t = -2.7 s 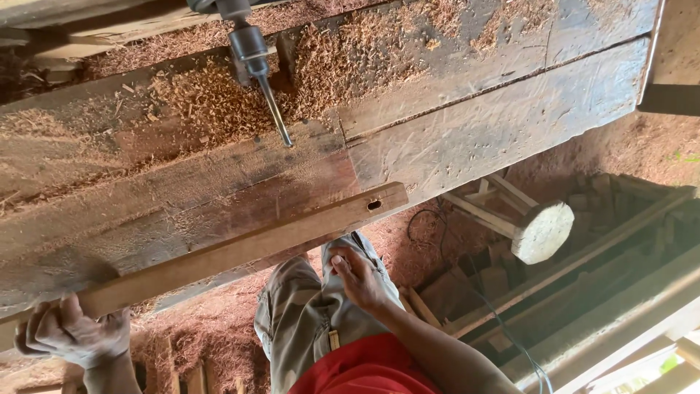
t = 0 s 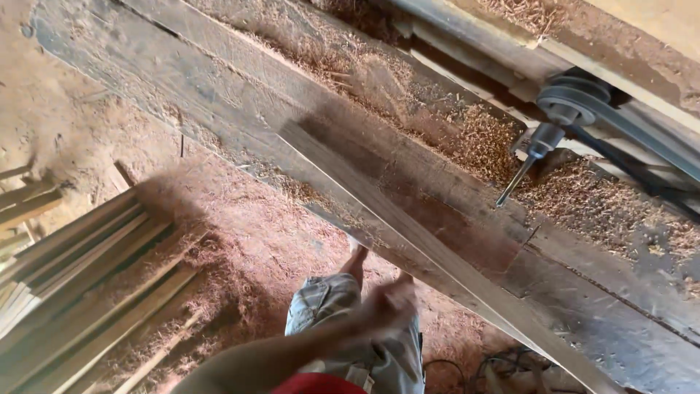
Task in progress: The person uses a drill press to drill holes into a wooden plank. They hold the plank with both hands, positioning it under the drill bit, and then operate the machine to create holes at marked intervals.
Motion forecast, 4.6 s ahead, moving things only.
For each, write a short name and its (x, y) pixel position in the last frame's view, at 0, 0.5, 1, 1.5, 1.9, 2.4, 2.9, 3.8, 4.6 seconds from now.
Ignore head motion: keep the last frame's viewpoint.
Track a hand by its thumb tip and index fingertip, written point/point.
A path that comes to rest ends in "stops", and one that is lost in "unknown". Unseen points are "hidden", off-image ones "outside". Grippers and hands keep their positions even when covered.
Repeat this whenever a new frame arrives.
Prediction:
long wooden plank with slot holes: hidden (464, 290) (577, 329) (593, 300) (597, 285) (613, 280) (631, 288) (646, 286) (646, 284)
left hand: (408, 298)/(410, 291) (310, 163)/(302, 147) (431, 231)/(423, 214) (429, 198)/(438, 194) (435, 191)/(441, 186) (435, 184)/(441, 176) (436, 180)/(442, 175) (447, 172)/(451, 169) (457, 165)/(460, 159)

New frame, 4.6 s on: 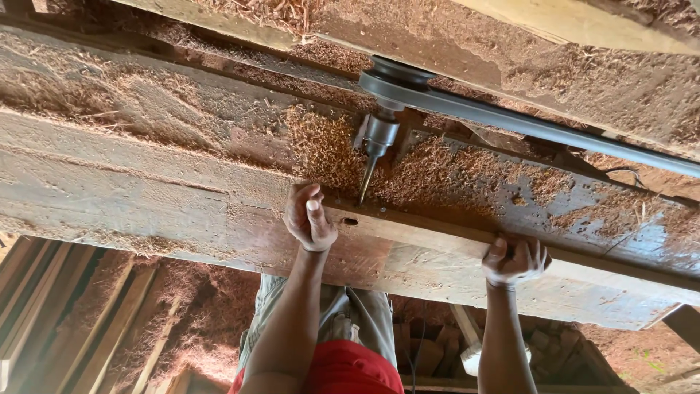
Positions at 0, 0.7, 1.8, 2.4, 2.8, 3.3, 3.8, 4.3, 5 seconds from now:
long wooden plank with slot holes: (501, 250) (507, 246) (484, 252) (481, 240) (481, 239) (487, 240) stops
left hand: (310, 201)/(315, 184) (311, 199)/(319, 183) (309, 205)/(313, 194) (312, 209)/(316, 191) (306, 209)/(305, 189) (305, 207)/(306, 186) (307, 206)/(305, 186) (307, 204)/(302, 185) (305, 204)/(300, 180)

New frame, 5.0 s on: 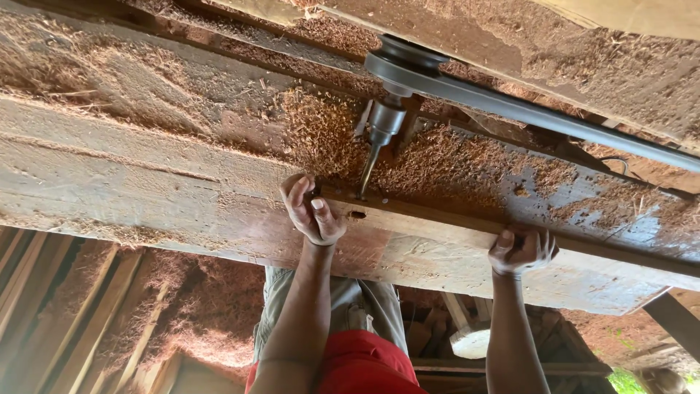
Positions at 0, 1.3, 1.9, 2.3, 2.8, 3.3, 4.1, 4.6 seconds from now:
left hand: (313, 202)/(307, 176) (318, 193)/(313, 161) (319, 196)/(322, 176) (311, 196)/(316, 182) (307, 203)/(308, 192) (306, 197)/(308, 184) (322, 190)/(319, 177) (320, 175)/(325, 164)
right hand: (511, 229)/(512, 236) (518, 229)/(517, 237) (514, 226)/(513, 232) (418, 232)/(453, 207) (412, 229)/(447, 207) stops

